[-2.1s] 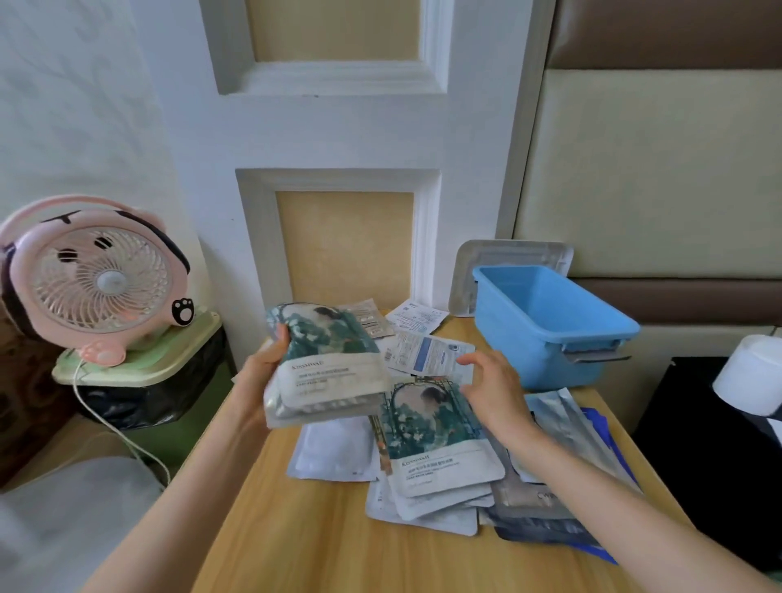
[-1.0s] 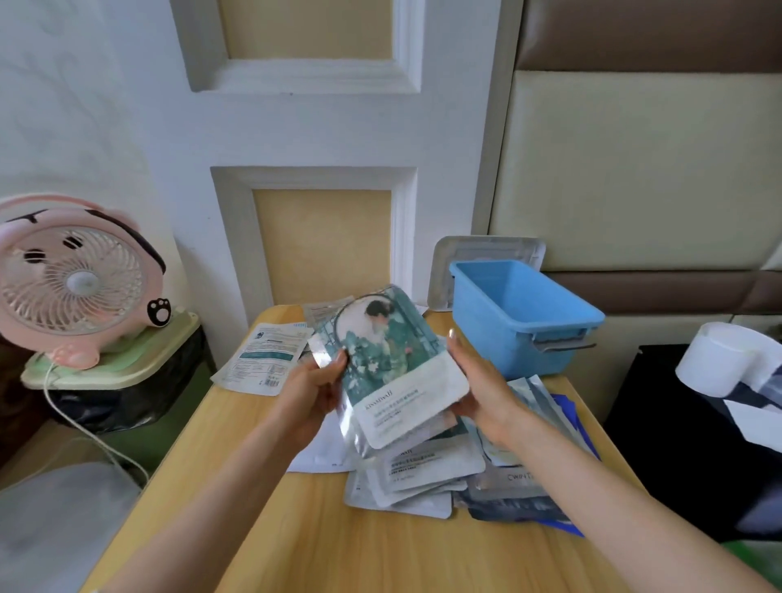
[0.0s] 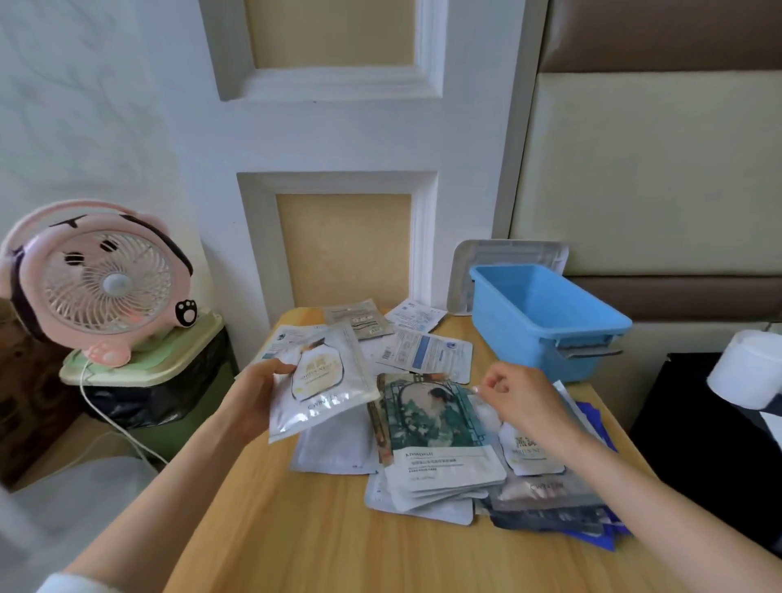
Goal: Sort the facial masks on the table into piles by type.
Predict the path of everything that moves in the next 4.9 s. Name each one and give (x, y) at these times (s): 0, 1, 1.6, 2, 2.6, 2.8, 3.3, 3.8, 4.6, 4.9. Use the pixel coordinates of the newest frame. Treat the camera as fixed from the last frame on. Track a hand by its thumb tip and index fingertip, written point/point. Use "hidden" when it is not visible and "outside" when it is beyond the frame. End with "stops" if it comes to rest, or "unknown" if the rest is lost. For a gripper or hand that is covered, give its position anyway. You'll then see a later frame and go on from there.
silver mask packet with bottle picture: (320, 379) (545, 437) (530, 434) stops
blue illustrated mask packet: (426, 355) (426, 355) (431, 345) (443, 334) (350, 327) (325, 324) (425, 427) (429, 435) stops
green illustrated mask packet: (283, 344) (283, 344) (283, 344) (283, 344) (283, 344) (283, 344) (283, 344) (287, 351) (427, 310) (429, 359)
left hand: (300, 373)/(311, 354) (498, 454)/(499, 423) (405, 375)/(401, 327) (407, 341)/(408, 340) (322, 354)/(326, 337) (298, 352)/(297, 325) (399, 430)/(378, 416) (310, 374)/(278, 361) (392, 298)/(380, 289) (398, 347)/(392, 349)
right hand: (472, 385)/(486, 396) (545, 445)/(538, 410) (451, 348)/(452, 342) (480, 340)/(471, 334) (465, 316)/(450, 320) (481, 317)/(463, 322) (436, 454)/(414, 417) (417, 380)/(407, 363) (435, 309)/(433, 303) (445, 298)/(470, 239)

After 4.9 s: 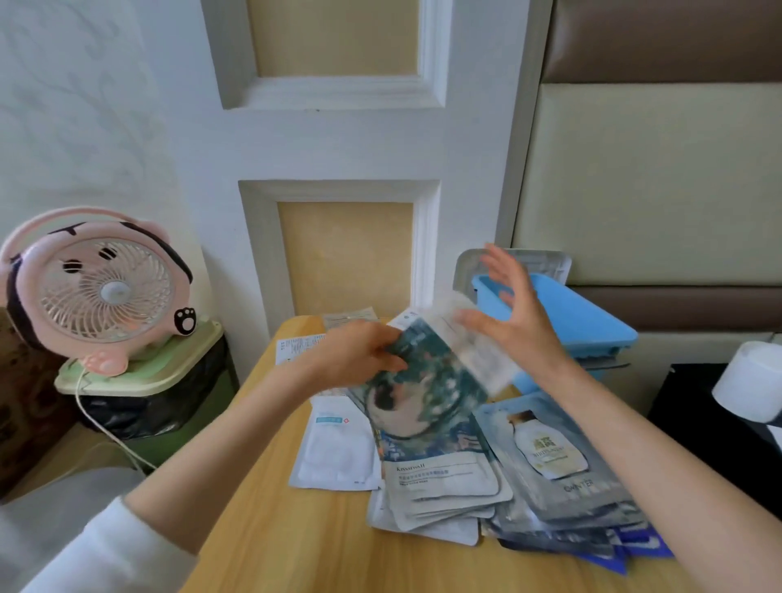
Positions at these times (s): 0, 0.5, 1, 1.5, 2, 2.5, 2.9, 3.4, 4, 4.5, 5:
green illustrated mask packet: (434, 373) (438, 438) stops
white mask packet with teal label: (297, 348) (308, 351) (312, 344) (434, 361) (338, 356) (329, 434) (329, 434) (329, 434) hidden hidden hidden
white mask packet with teal label: (372, 362) (372, 362) (372, 362) (372, 362) (372, 362) (372, 362) (381, 353) (390, 296) (332, 425) (322, 424) (322, 424)
silver mask packet with bottle picture: (415, 367) (415, 367) (415, 367) (415, 367) (415, 367) (415, 367) (415, 367) (415, 367) (398, 369) (347, 305) (403, 354)
left hand: (402, 360)/(395, 362) (291, 344)/(270, 351) (297, 352)/(286, 355) (406, 402)/(401, 401) (320, 360)/(317, 363) (363, 353)/(352, 341) (362, 363)/(357, 363) (394, 298)/(384, 293) (338, 435)/(332, 393) (316, 286)/(360, 308) (398, 334)/(397, 334)
right hand: (450, 311)/(476, 251) (456, 440)/(479, 436) (444, 382)/(448, 389) (423, 363)/(417, 341) (435, 365)/(430, 359) (429, 353)/(424, 351) (400, 371)/(413, 366) (403, 250)/(405, 251) (398, 370)/(414, 360) (384, 315)/(386, 319) (419, 333)/(424, 337)

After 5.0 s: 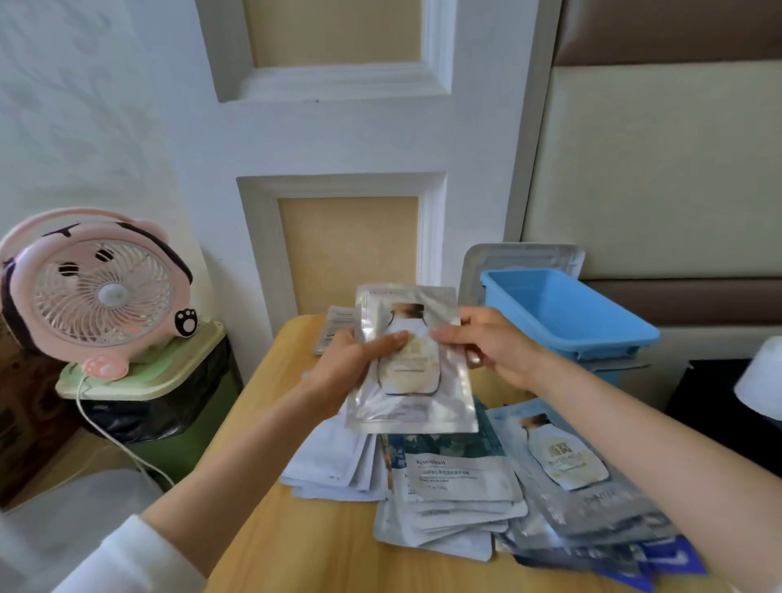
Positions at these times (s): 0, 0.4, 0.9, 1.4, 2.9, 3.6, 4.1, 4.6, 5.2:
silver mask packet with bottle picture: (411, 359) (560, 442) (571, 464) (571, 464) hidden hidden hidden hidden hidden
silver mask packet with bottle picture: (337, 328) (337, 328) (352, 332) (344, 314) (569, 470) stops
white mask packet with teal label: (419, 326) (419, 326) (419, 326) (419, 326) (419, 326) (416, 323) (436, 298) (420, 313) (332, 432)
white mask packet with teal label: (393, 348) (393, 348) (393, 348) (393, 348) (393, 348) (374, 341) (465, 366) (428, 393) (442, 354)
left hand: (405, 337)/(403, 337) (449, 390)/(444, 413) (345, 321)/(339, 320) (334, 352)/(342, 335) (329, 375)/(334, 374) (401, 334)/(406, 329) (409, 252)/(353, 206) (385, 301)/(382, 303) (334, 374)/(306, 354)
right hand: (427, 336)/(432, 339) (551, 404)/(588, 409) (440, 344)/(452, 347) (419, 352)/(413, 351) (509, 412)/(479, 381) (460, 360)/(450, 362) (443, 308)/(452, 297) (436, 383)/(435, 320) (459, 358)/(448, 334)

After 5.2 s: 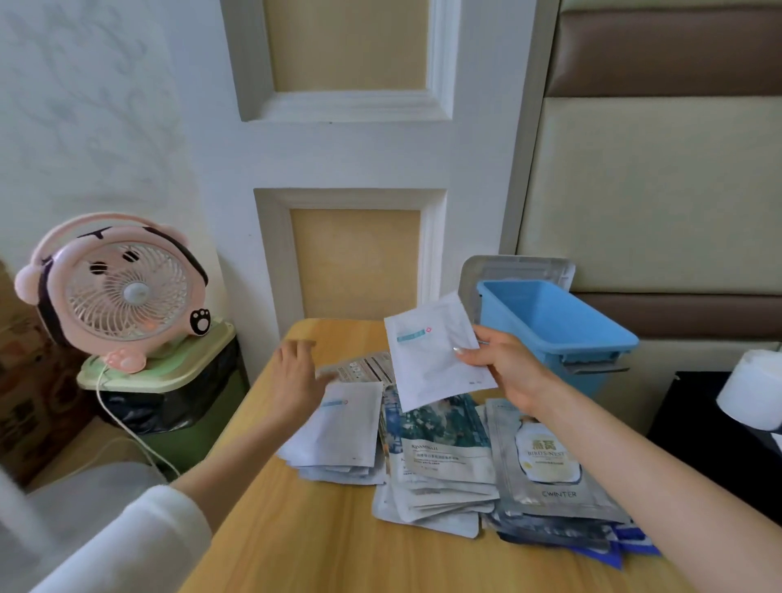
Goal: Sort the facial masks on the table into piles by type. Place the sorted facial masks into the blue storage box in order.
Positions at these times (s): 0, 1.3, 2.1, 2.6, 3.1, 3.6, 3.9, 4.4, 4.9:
white mask packet with teal label: (437, 351) (344, 428) stops
silver mask packet with bottle picture: (363, 369) (386, 295) (425, 335) (545, 354) (557, 454) stops
blue plastic storage box: (555, 330) (555, 330) (555, 330) (555, 330) (555, 330) (555, 330) (555, 330) (552, 331) (488, 337)
left hand: (339, 370)/(313, 352) (355, 308)/(348, 312) (414, 359)/(398, 370) (420, 345)/(430, 385) (524, 489)/(530, 424) (469, 538)/(480, 443) (468, 546)/(479, 453) (480, 461)/(473, 428) (393, 390)/(396, 382)
right hand: (453, 356)/(443, 335) (466, 361)/(455, 365) (435, 343)/(435, 338) (552, 357)/(538, 347) (559, 448)/(577, 442) (563, 436)/(578, 438) (585, 427)/(601, 434) (528, 344)/(556, 352) (557, 361)/(557, 359)

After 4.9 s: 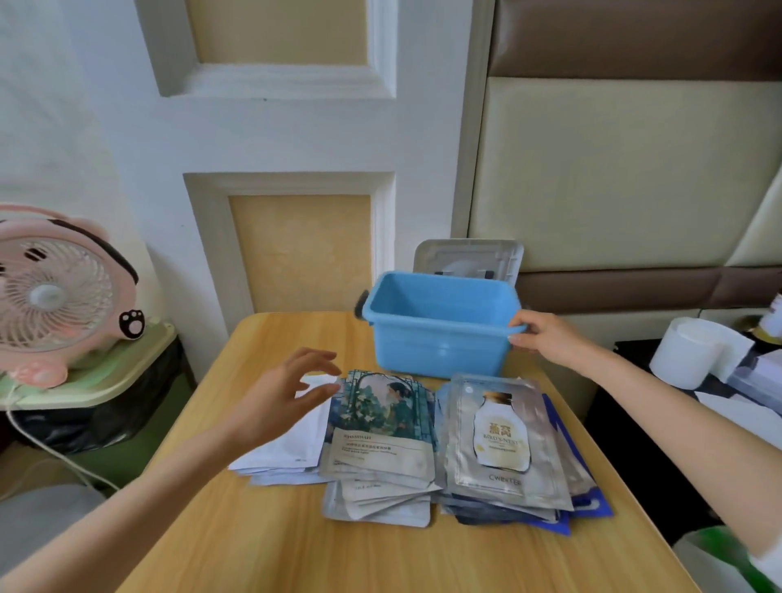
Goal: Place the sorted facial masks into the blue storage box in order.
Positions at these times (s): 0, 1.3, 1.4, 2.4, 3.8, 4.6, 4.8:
blue plastic storage box: (441, 322) (395, 324) stops
stack of silver mask packets: (503, 452) (494, 421) (488, 405) (498, 436) (514, 403) (518, 409) (519, 394)
left hand: (344, 383)/(347, 375) (505, 484)/(485, 408) (493, 451)/(476, 394) (508, 510)/(492, 416) (486, 416)/(469, 388) (499, 423)/(463, 380) (496, 418)/(471, 365)
right hand: (508, 340)/(508, 339) (513, 370)/(509, 397) (521, 362)/(513, 395) (514, 355)/(493, 394) (560, 414)/(550, 379) (548, 430)/(545, 390) (547, 416)/(552, 377)

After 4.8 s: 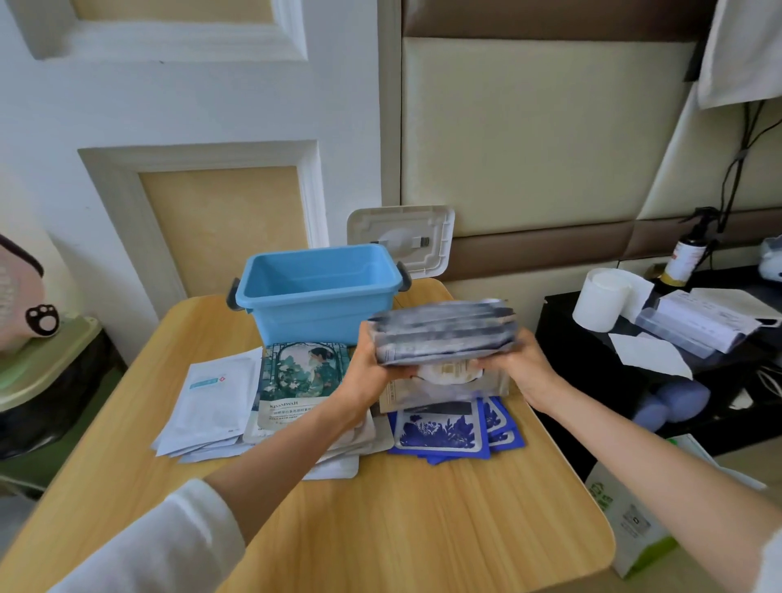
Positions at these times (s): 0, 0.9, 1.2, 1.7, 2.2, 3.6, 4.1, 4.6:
stack of silver mask packets: (444, 348) (441, 354) (440, 357) (442, 365) (453, 371) (337, 284) stops
left hand: (418, 372)/(396, 325) (419, 394)/(392, 352) (413, 382)/(402, 352) (420, 384)/(392, 347) (425, 376)/(407, 346) (308, 298)/(299, 276) (306, 398)/(275, 385) (287, 370)/(287, 374)
right hand: (467, 366)/(473, 330) (466, 382)/(465, 346) (471, 362)/(454, 314) (435, 381)/(406, 311) (443, 381)/(431, 343) (344, 322)/(350, 324) (323, 373)/(338, 380) (315, 398)/(325, 389)

